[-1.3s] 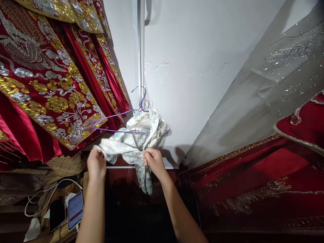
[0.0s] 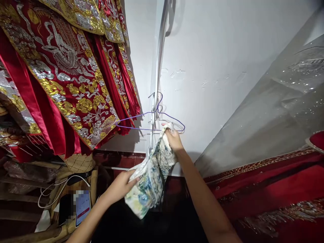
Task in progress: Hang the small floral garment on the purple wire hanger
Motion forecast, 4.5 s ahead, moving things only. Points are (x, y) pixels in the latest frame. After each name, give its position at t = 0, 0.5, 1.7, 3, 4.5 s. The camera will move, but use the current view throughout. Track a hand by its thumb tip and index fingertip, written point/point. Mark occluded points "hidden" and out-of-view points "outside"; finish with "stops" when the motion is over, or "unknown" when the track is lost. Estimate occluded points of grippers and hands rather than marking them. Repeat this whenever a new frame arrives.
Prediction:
small floral garment: (151, 175) (154, 164) (159, 167) (161, 159) (153, 156)
purple wire hanger: (152, 120) (152, 120) (152, 120) (160, 122) (152, 107)
left hand: (142, 178)/(142, 182) (129, 146)/(127, 149) (124, 150)/(127, 147) (129, 123)/(126, 130) (145, 149)/(148, 141)
right hand: (165, 128)/(162, 128) (180, 147)/(178, 146) (178, 141)/(179, 143) (193, 133)/(185, 137) (190, 108)/(188, 119)

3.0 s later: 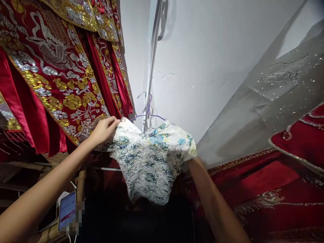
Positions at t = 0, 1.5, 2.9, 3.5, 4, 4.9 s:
small floral garment: (149, 159) (142, 155) (144, 156) (144, 147) (152, 149) (147, 145)
purple wire hanger: (148, 123) (140, 107) (148, 119) stops
left hand: (120, 123)/(117, 130) (134, 149)/(137, 141) (145, 178)/(149, 172) (144, 156)/(135, 141) (151, 124)/(148, 105) (145, 149)/(135, 135)
right hand: (181, 134)/(174, 138) (177, 110)/(175, 120) unknown

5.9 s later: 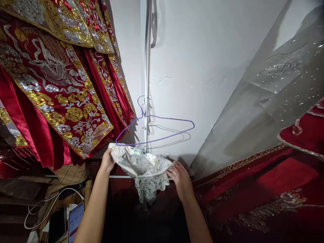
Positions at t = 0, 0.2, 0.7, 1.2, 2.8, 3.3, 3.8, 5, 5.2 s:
small floral garment: (145, 172) (138, 183) (144, 200) (142, 173) (148, 166) (143, 152) (146, 157) (143, 157) (142, 161)
purple wire hanger: (151, 129) (151, 129) (151, 129) (151, 129) (151, 129) (146, 120) (143, 119) (154, 116) (139, 128)
left hand: (115, 150)/(115, 149) (121, 169)/(122, 167) (138, 170)/(145, 167) (115, 166)/(114, 172) (117, 132)/(123, 134) unknown
right hand: (175, 164)/(174, 164) (156, 168)/(155, 167) (139, 176)/(140, 183) (159, 142)/(152, 137) (172, 131)/(169, 124) (171, 130)/(167, 131) (198, 124)/(179, 123) (172, 141)/(175, 120) (164, 150)/(162, 133)

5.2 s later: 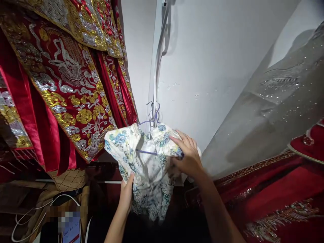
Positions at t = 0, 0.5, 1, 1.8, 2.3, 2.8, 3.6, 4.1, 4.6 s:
small floral garment: (149, 165) (143, 164) (145, 167) (151, 159) (155, 158) (153, 152) (168, 189) (158, 192) (149, 180)
purple wire hanger: (152, 132) (161, 127) stops
left hand: (132, 172)/(131, 167) (138, 184)/(143, 182) (130, 181)/(129, 181) (154, 192)/(152, 200) (157, 143)/(160, 138) (112, 144)/(113, 141) (165, 178)/(166, 181) (152, 182)/(150, 192) (128, 176)/(121, 179)
right hand: (173, 155)/(171, 138) (147, 180)/(148, 192) (156, 188)/(158, 198) (165, 141)/(163, 148) (162, 140)/(159, 148) (154, 177)/(156, 188) (170, 168)/(164, 179) (162, 169)/(159, 167) (173, 155)/(168, 154)

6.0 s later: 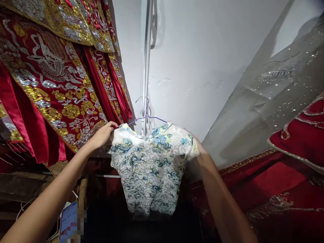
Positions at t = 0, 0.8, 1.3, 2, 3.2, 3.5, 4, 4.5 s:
small floral garment: (151, 165) (149, 157) (141, 170) (128, 181) (141, 152) (140, 154) (141, 153) (148, 153)
purple wire hanger: (147, 123) (150, 119) (141, 133) (122, 146) (140, 127) stops
left hand: (115, 128)/(119, 130) (130, 131)/(130, 124) (131, 139)/(138, 134) (104, 140)/(103, 138) (146, 174)/(146, 179) (144, 176)/(146, 175) (141, 172)/(136, 170) (140, 123)/(132, 121)
right hand: (187, 129)/(180, 131) (189, 131)/(183, 132) (169, 174)/(165, 159) (159, 142)/(160, 149) (142, 178)/(141, 177) (142, 181)/(143, 184) (142, 182)/(145, 187) (145, 177)/(148, 180)

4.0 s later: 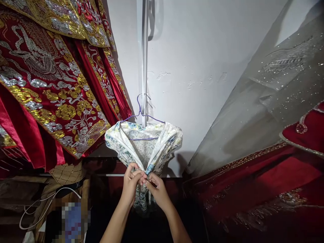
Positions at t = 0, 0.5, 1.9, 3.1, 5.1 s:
small floral garment: (143, 152) (151, 152) (154, 159) (157, 205) (150, 168)
purple wire hanger: (142, 126) (142, 126) (151, 128) (143, 125) (143, 124)
left hand: (144, 171)/(139, 170) (141, 122)/(132, 119) (123, 125)/(125, 127) unknown
right hand: (145, 182)/(148, 186) (148, 176)/(152, 179) (191, 162)/(192, 159) (156, 203)/(159, 207) unknown

